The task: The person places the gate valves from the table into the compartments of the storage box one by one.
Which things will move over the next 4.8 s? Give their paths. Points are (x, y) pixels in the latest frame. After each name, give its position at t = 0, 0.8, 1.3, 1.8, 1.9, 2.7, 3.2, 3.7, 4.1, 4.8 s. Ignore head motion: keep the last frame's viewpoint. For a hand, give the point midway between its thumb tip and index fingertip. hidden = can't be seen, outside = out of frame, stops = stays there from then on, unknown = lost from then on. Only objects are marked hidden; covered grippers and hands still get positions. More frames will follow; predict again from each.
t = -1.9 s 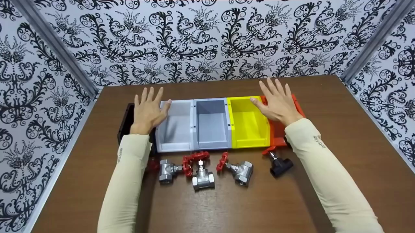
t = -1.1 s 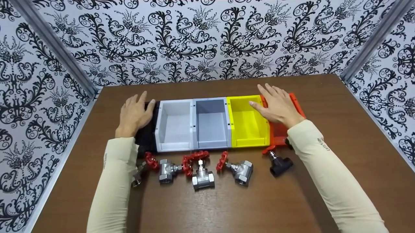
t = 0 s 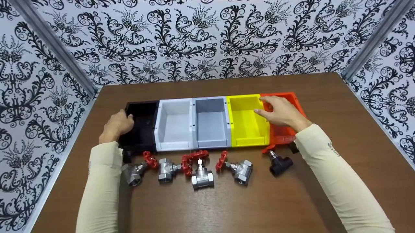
left hand: (129, 115) (126, 117) (129, 119) (128, 124) stops
right hand: (259, 106) (260, 112) (261, 116) (263, 121) (264, 124) (272, 143) (278, 152) (280, 156) (278, 158) (274, 160)

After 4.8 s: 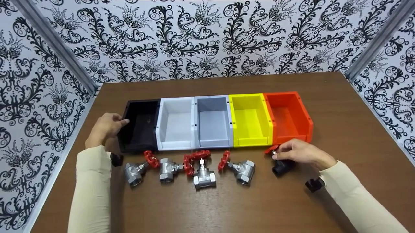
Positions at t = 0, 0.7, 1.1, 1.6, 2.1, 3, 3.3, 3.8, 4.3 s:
black gate valve with red handwheel: (280, 163) (282, 164) (285, 160) (282, 158) (284, 155) (298, 135) (297, 128) (293, 125) (290, 122)
right hand: (276, 161) (279, 161) (279, 155) (277, 154) (278, 149) (294, 128) (294, 121) (291, 118) (287, 114)

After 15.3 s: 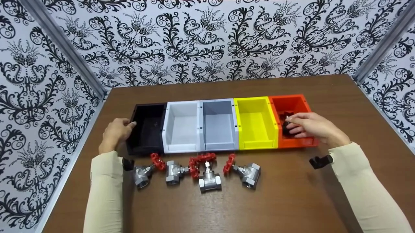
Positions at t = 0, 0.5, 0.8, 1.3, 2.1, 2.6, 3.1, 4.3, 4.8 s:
right hand: (287, 121) (291, 123) (288, 125) (281, 132) (265, 143) (257, 149) (253, 151) (239, 162) (238, 166)

